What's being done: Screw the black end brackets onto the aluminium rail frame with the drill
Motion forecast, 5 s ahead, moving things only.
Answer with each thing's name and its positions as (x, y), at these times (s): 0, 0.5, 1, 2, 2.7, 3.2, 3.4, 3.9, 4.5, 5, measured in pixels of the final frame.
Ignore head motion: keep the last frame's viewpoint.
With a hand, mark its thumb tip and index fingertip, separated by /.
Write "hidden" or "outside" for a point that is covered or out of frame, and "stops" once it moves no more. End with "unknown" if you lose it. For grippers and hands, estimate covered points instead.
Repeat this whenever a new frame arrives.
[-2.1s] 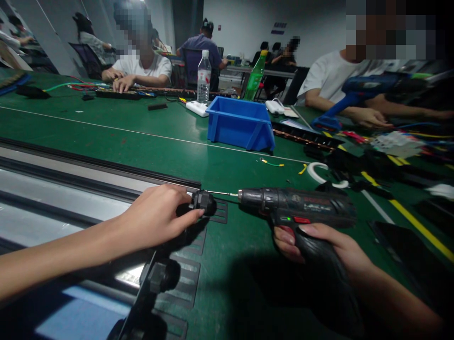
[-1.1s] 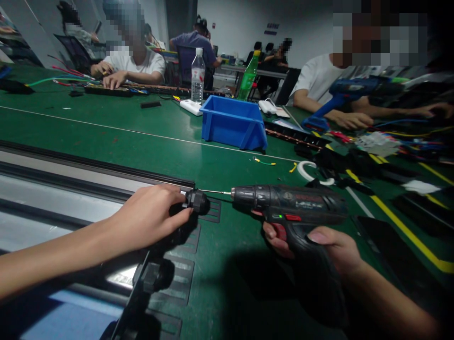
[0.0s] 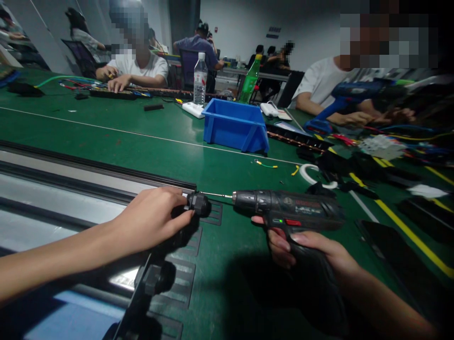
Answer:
left hand: (191, 210)/(188, 212) (191, 210)/(188, 211) (191, 209)/(175, 214) (192, 208)/(182, 210) (193, 210)/(186, 206) stops

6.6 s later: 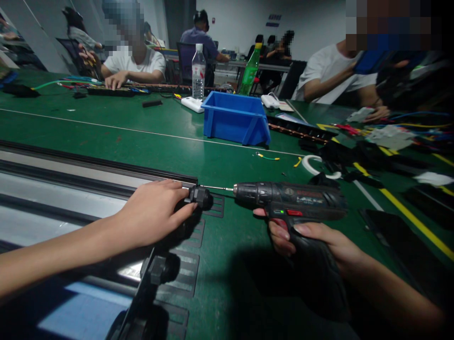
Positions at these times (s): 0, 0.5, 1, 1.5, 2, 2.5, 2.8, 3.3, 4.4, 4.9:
right hand: (298, 226)/(262, 208) (296, 225)/(261, 208) (295, 224)/(262, 207) (298, 225)/(262, 208) (295, 225)/(261, 210) (296, 225)/(262, 210) (296, 225)/(263, 209) (295, 224)/(262, 209) (304, 230)/(268, 216) (296, 227)/(264, 212)

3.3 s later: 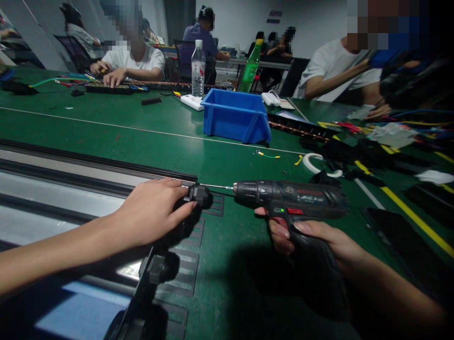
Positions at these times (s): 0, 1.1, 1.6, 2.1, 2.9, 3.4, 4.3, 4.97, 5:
right hand: (297, 223)/(263, 208) (306, 229)/(269, 214) (298, 225)/(265, 210) (297, 223)/(264, 208) (294, 221)/(261, 205) (295, 222)/(261, 205) (292, 221)/(260, 206) (301, 223)/(268, 204) (302, 222)/(270, 203)

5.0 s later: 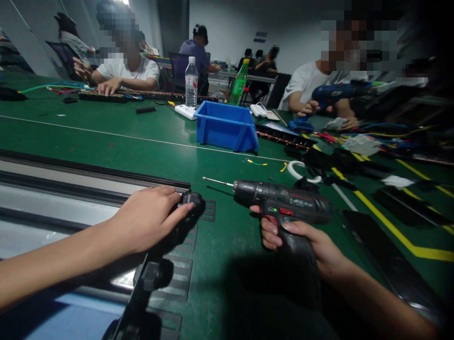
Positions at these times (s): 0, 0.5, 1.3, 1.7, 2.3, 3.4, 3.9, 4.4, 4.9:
left hand: (192, 207)/(178, 213) (189, 209)/(178, 210) (194, 209)/(176, 208) (183, 189)/(177, 193) (198, 219)/(202, 203) (194, 215)/(195, 218) (191, 211)/(192, 214) (191, 217)/(196, 216) (188, 206)/(189, 200)
right hand: (283, 225)/(257, 209) (336, 232)/(319, 211) (338, 236)/(314, 212) (324, 265)/(283, 233) (334, 292)/(275, 247) (329, 299)/(272, 251) (327, 298)/(272, 251) (325, 298)/(269, 252) (318, 292)/(268, 247)

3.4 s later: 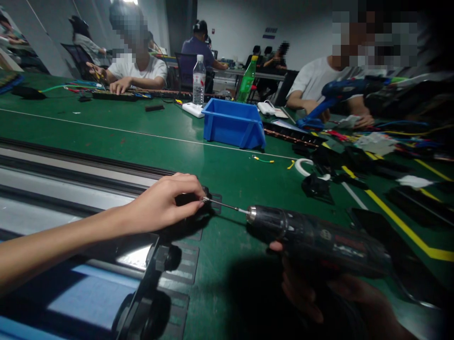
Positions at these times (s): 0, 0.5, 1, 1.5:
left hand: (203, 203)/(204, 205) (201, 199)/(202, 202) (200, 205)/(205, 204) (197, 194)/(199, 190)
right hand: (336, 284)/(279, 240) (334, 284)/(279, 241) (332, 283)/(276, 240) (325, 278)/(275, 236)

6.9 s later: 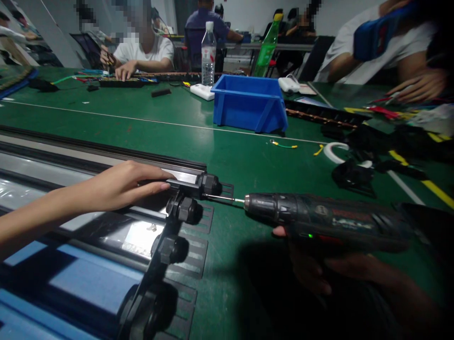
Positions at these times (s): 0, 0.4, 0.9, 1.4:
left hand: (164, 190)/(178, 183) (165, 190)/(177, 182) (168, 190)/(165, 190) (168, 190)/(163, 192)

